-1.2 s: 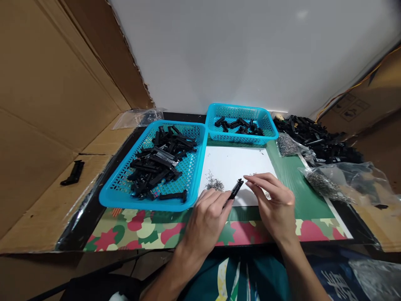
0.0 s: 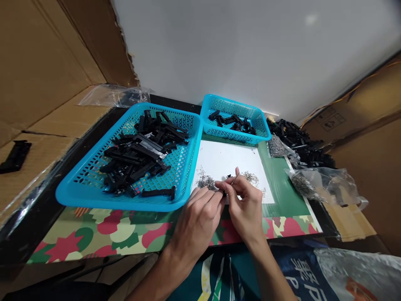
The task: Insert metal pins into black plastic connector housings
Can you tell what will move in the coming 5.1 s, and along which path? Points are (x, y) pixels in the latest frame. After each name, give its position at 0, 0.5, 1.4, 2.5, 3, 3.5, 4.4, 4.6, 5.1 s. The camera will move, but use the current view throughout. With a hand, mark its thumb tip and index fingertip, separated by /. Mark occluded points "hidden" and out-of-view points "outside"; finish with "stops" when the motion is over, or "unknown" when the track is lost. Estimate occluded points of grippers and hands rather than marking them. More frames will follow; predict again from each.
black plastic connector housing: (227, 186) (228, 184) (237, 183) (229, 195) stops
thin metal rod tool: (234, 178) (240, 183) (251, 193) (240, 190) (239, 192) (236, 193) (248, 176) (249, 179) hidden
left hand: (219, 197)/(223, 205) (227, 195)/(228, 188) (241, 199)/(244, 201) (217, 204)/(235, 193) (220, 204)/(232, 196) (217, 202)/(232, 194) (216, 208)/(232, 198) (216, 207)/(234, 197) (228, 203)/(232, 189)
right hand: (224, 183)/(220, 190) (272, 193)/(272, 197) (247, 198)/(238, 202) (240, 190)/(235, 196) (239, 190)/(240, 203) (237, 191)/(237, 203) (238, 180)/(239, 187) (238, 182)/(239, 187) (248, 195)/(238, 192)

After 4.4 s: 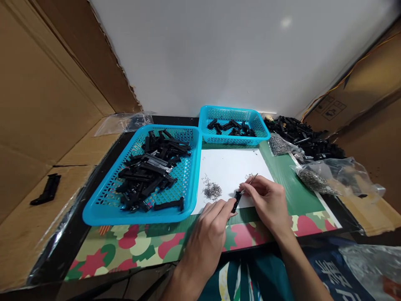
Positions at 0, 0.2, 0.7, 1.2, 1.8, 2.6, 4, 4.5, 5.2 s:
black plastic connector housing: (236, 201) (238, 201) (235, 200) (249, 131) hidden hidden hidden hidden hidden
black plastic connector housing: (169, 205) (169, 205) (169, 205) (169, 205) (173, 188) (215, 177) (247, 189) (249, 190) (238, 182)
thin metal rod tool: (252, 178) (253, 181) hidden hidden hidden hidden hidden (265, 221) hidden
left hand: (225, 213)/(240, 201) (226, 211)/(241, 200) (232, 207)/(236, 193) (180, 193)/(182, 195) (180, 186)/(184, 184) (209, 190)/(213, 175) (254, 198)/(263, 201) (258, 196)/(259, 209) (243, 190)/(250, 200)
right hand: (243, 183)/(245, 190) (243, 184)/(245, 190) (251, 197)/(242, 195) (253, 132)/(250, 125) (275, 189)/(275, 194) (272, 184)/(272, 189) (280, 197)/(274, 199) (270, 213)/(259, 207) (256, 195)/(252, 198)

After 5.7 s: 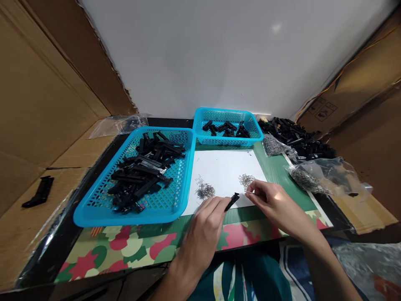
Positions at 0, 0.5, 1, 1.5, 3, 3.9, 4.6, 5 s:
thin metal rod tool: hidden (242, 195) (242, 196) hidden (246, 180) hidden (242, 197) (243, 194)
left hand: (220, 209)/(235, 201) (221, 211)/(234, 203) (227, 210)/(234, 207) stops
right hand: (247, 192)/(250, 200) (242, 194)/(241, 198) (240, 194)/(240, 200) (253, 183)/(245, 183) (239, 184)/(239, 193) (247, 184)/(243, 190) (241, 196)/(240, 202) (243, 195)/(238, 197)

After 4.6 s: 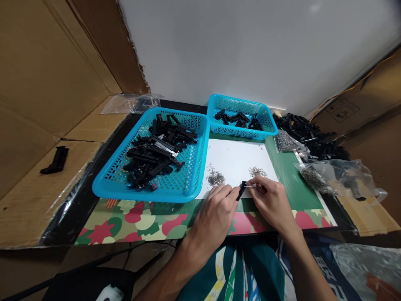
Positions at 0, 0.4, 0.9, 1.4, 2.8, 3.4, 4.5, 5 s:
black plastic connector housing: (241, 191) (241, 190) (241, 189) (241, 189) (255, 210) (246, 206) (225, 168) (223, 169)
thin metal rod tool: (251, 186) (252, 184) (267, 172) (261, 174) hidden hidden (240, 178) (243, 185)
left hand: (234, 199)/(243, 196) (234, 199)/(242, 196) (231, 199)/(240, 199) (232, 198)/(242, 197) (256, 233)/(260, 227) (259, 231)/(257, 220) (229, 184)/(233, 179) (227, 181)/(234, 183)
right hand: (250, 185)/(248, 191) (252, 185)/(246, 187) (257, 173)/(254, 177) (250, 177)/(248, 182) (224, 186)/(225, 190) (223, 185)/(225, 190) (238, 180)/(234, 183) (234, 183)/(233, 186)

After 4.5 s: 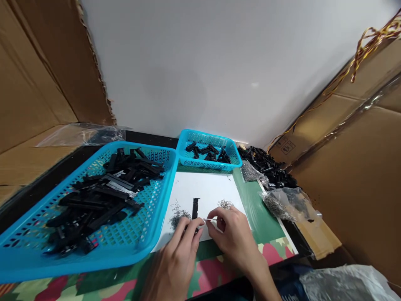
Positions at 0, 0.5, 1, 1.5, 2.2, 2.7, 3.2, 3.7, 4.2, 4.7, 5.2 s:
black plastic connector housing: (195, 211) (193, 212) (194, 213) (194, 215) (201, 226) (203, 228) (202, 229) (203, 230) (204, 230) (205, 231) (204, 225)
thin metal rod tool: (211, 220) (213, 229) (213, 228) (215, 233) (223, 266) (225, 271) (221, 273) (227, 274) (226, 275) (225, 269) (213, 262)
left hand: (198, 230)/(204, 223) (196, 228)/(204, 228) (196, 228)/(204, 227) (199, 230)/(203, 235) (191, 252)/(196, 227) (191, 252)/(197, 245) (192, 252)/(194, 251) (191, 253)/(193, 256) (192, 253)/(192, 259) (195, 247)/(190, 253) (200, 237)/(197, 241)
right hand: (209, 224)/(206, 227) (204, 229)/(204, 233) (205, 227)/(205, 233) (207, 230)/(204, 238) (207, 246)/(202, 249) (207, 252)/(200, 257) (206, 252)/(201, 260) (209, 253)/(201, 263) (207, 253)/(201, 265) (210, 250)/(203, 262) (215, 240)/(208, 252)

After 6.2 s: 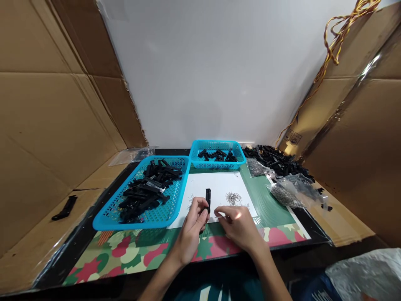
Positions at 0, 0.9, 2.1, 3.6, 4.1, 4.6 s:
black plastic connector housing: (208, 201) (210, 202) (216, 203) (223, 211) (220, 210) (219, 211)
thin metal rod tool: (221, 217) hidden hidden (236, 220) (232, 226) (230, 227)
left hand: (208, 206)/(208, 210) (213, 212)/(211, 209) (219, 215)/(222, 219) (222, 220)/(229, 210) (220, 221)/(223, 208) (218, 223)/(218, 208)
right hand: (222, 214)/(215, 216) (218, 213)/(218, 218) (221, 215)/(219, 218) (230, 218)/(226, 223) (224, 224)/(218, 228) (225, 225)/(217, 226)

